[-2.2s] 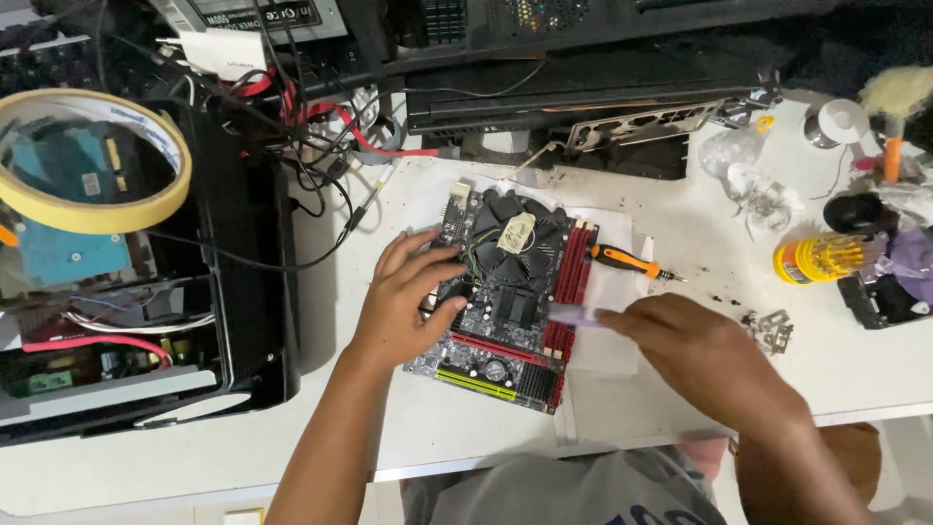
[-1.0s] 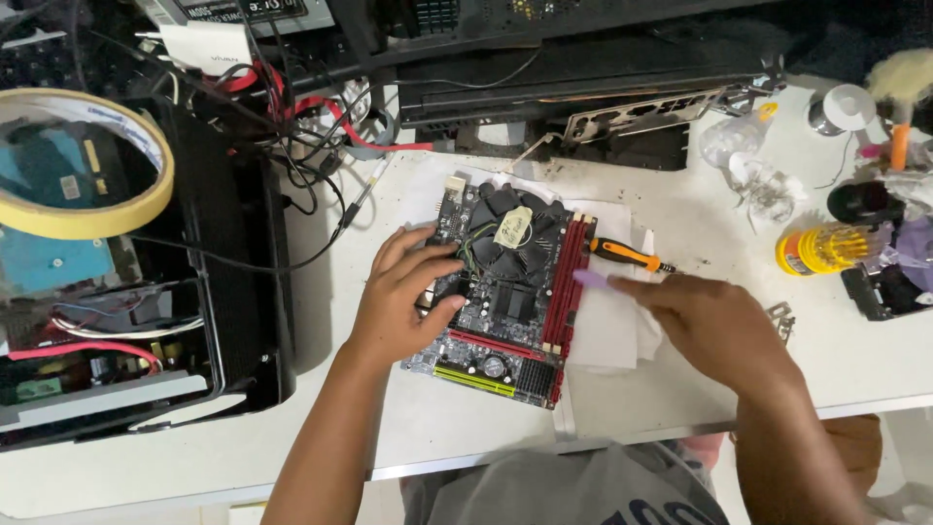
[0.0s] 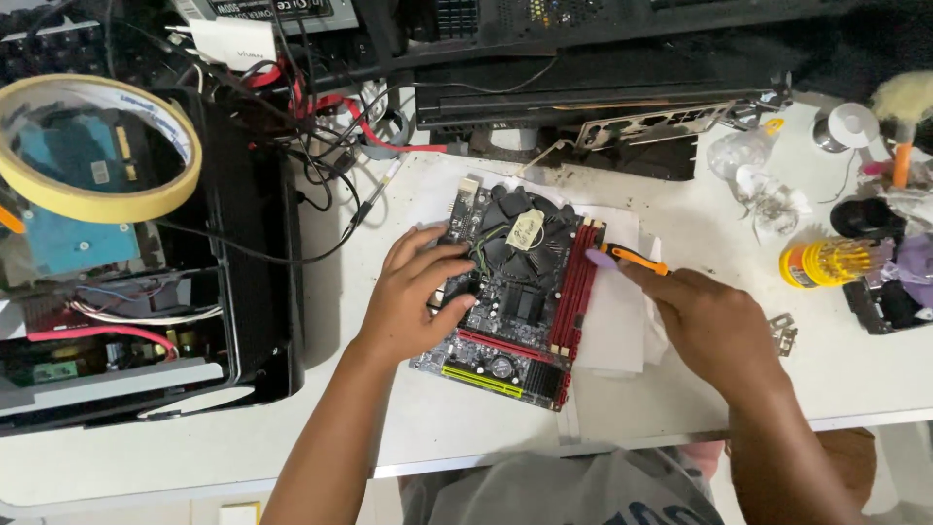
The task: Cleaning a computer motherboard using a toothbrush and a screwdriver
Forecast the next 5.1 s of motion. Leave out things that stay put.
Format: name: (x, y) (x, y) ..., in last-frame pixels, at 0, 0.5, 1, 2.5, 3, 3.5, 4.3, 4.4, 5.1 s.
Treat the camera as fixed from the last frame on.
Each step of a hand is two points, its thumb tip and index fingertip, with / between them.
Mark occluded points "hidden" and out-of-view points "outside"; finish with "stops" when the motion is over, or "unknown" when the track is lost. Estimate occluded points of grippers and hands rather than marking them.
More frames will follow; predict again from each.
purple toothbrush: (615, 267) (619, 292) (620, 268) (648, 242) (643, 233) (635, 232) (618, 207) (610, 219) (632, 235)
right hand: (657, 300)/(628, 260) (659, 318)/(626, 285) (670, 300)/(632, 265) (685, 276)/(648, 240) (679, 266)/(648, 234) (658, 265)/(637, 235) (662, 225)/(617, 198) (647, 234)/(611, 212) (673, 255)/(636, 226)

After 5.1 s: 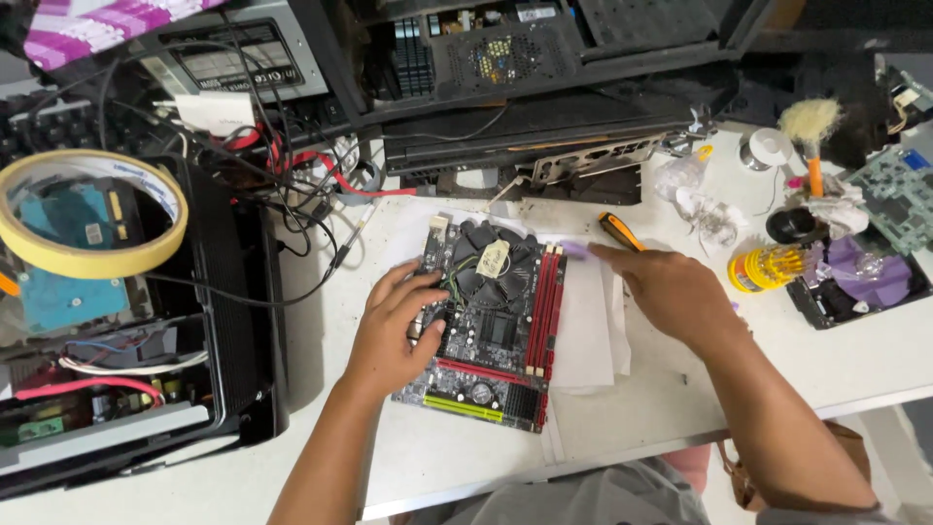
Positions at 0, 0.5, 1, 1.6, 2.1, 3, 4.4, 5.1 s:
purple toothbrush: (590, 255) (572, 274) (568, 293) (582, 294) (628, 297) (597, 336) (572, 428) (565, 423)
right hand: (629, 270)/(593, 247) (610, 293)/(577, 276) (613, 304)/(577, 289) (625, 318)/(593, 287) (667, 318)/(644, 293) (590, 382)/(597, 389) outside/(573, 473) outside/(555, 487)

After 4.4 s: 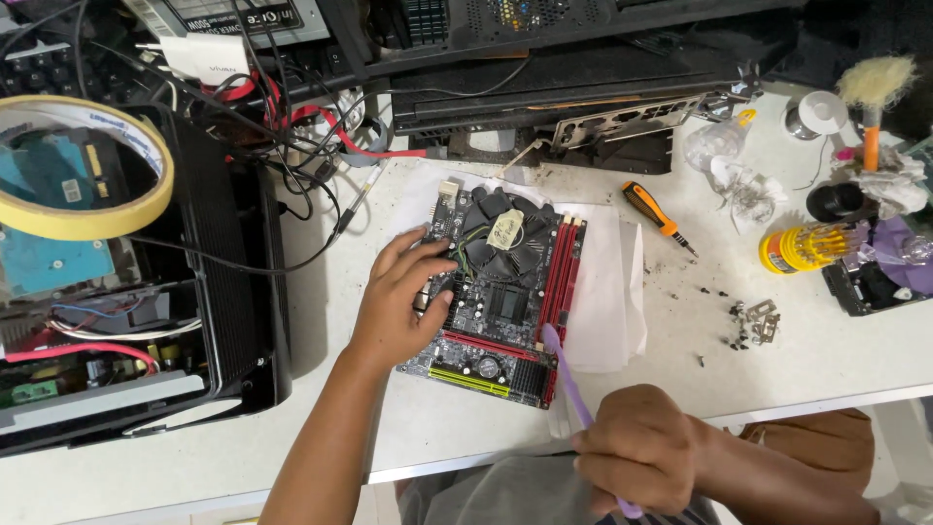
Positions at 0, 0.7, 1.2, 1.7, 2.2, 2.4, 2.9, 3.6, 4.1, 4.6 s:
purple toothbrush: (582, 413) (574, 406) (590, 308) (570, 330) (560, 334) (572, 331) (568, 356) (569, 392) (616, 308) (656, 367)
right hand: (599, 515)/(580, 458) (564, 512)/(559, 470) (584, 362)/(579, 341) (565, 391)/(569, 369) (535, 399)/(548, 372) (568, 369)/(571, 361) (539, 444)/(557, 393) (549, 518)/(559, 439) (619, 367)/(605, 331) (730, 402)/(677, 366)

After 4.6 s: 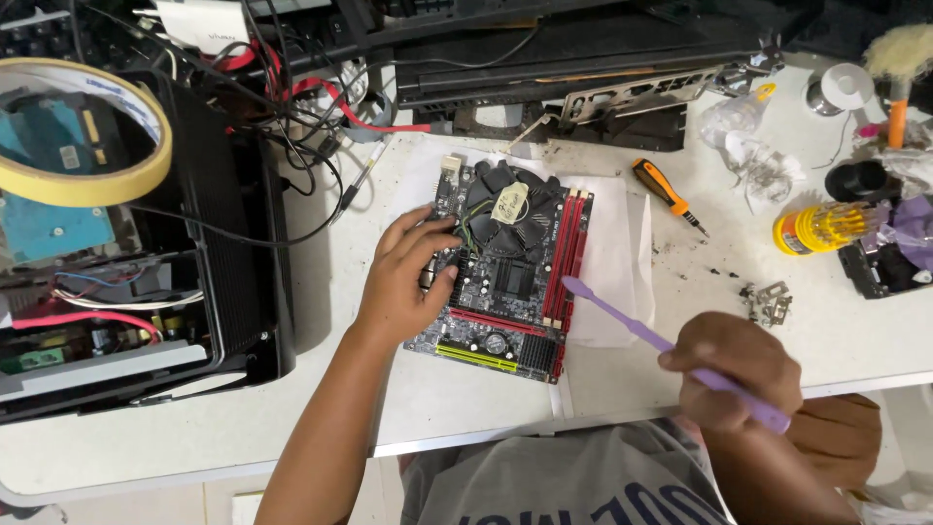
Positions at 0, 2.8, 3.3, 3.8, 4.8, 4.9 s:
purple toothbrush: (665, 347) (678, 329) (674, 328) (664, 331) (548, 337) (536, 339)
right hand: (741, 382)/(686, 346) (815, 379)/(707, 316) (815, 380)/(709, 318) (803, 385)/(701, 321) (598, 340)/(562, 343) (586, 357)/(552, 348)

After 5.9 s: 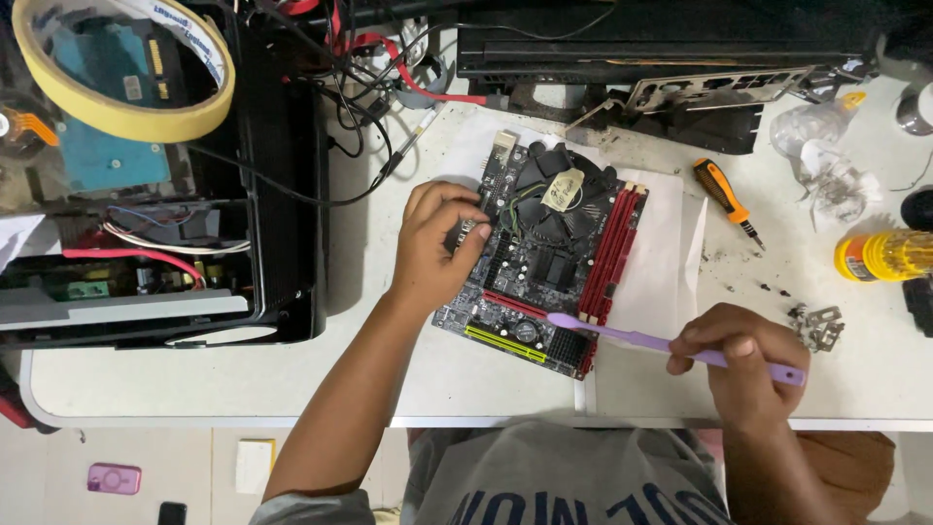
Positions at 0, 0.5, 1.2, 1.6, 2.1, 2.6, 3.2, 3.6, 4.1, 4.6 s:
purple toothbrush: (668, 346) (702, 387) (639, 358) (588, 338) (635, 339) (692, 364) (701, 328) (728, 321) stops
left hand: (483, 224)/(485, 220) (484, 224)/(485, 220) (486, 224)/(489, 221) (486, 226)/(487, 222) (488, 226)/(486, 225) (486, 226)/(487, 222) (486, 226)/(489, 224) (546, 324)/(535, 287) (592, 321)/(584, 284) (598, 318)/(581, 287)
right hand: (736, 342)/(689, 339) (795, 416)/(729, 384) (712, 384)/(660, 354) (643, 357)/(606, 339) (707, 327)/(670, 333) (774, 356)/(733, 353) (787, 306)/(755, 320) (836, 331)/(785, 329) (825, 326)/(774, 328) (824, 330)/(777, 328)

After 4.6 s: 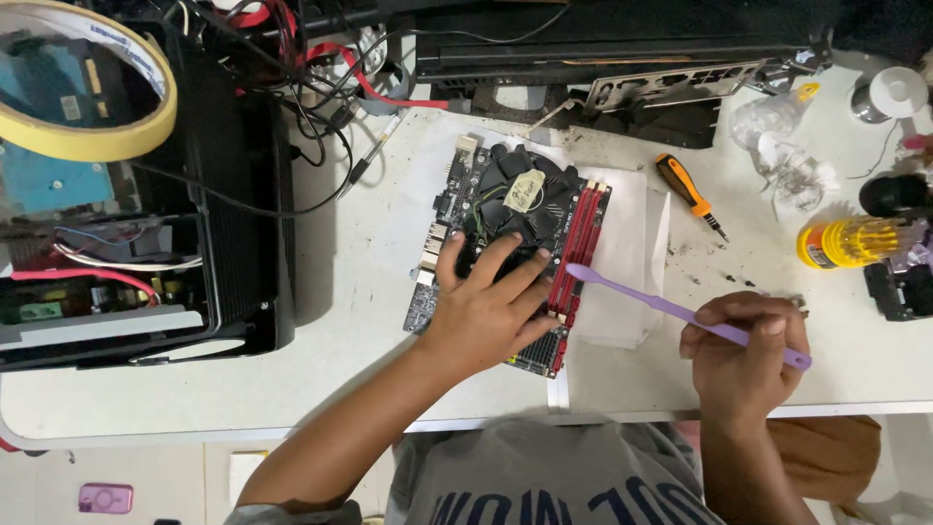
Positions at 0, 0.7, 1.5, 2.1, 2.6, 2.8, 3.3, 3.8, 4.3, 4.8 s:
purple toothbrush: (681, 312) (685, 327) (672, 311) (680, 315) (726, 289) (721, 291) (724, 301) (692, 325) (657, 348) (657, 351)
left hand: (561, 315)/(544, 286) (561, 320)/(548, 294) (559, 377)/(553, 312) (561, 383)/(551, 313) (577, 313)/(573, 227) (592, 263)/(592, 194) (617, 266)/(600, 185) (579, 209)/(598, 186) (586, 188)/(604, 178) (588, 177)/(601, 173)
right hand: (775, 318)/(734, 318) (776, 333)/(730, 328) (757, 316)/(717, 312) (769, 321)/(726, 318) (802, 324)/(761, 315) (793, 322)/(752, 318) (801, 333)/(750, 324) (767, 340)/(719, 334) (723, 358)/(676, 353) (716, 368)/(668, 359)

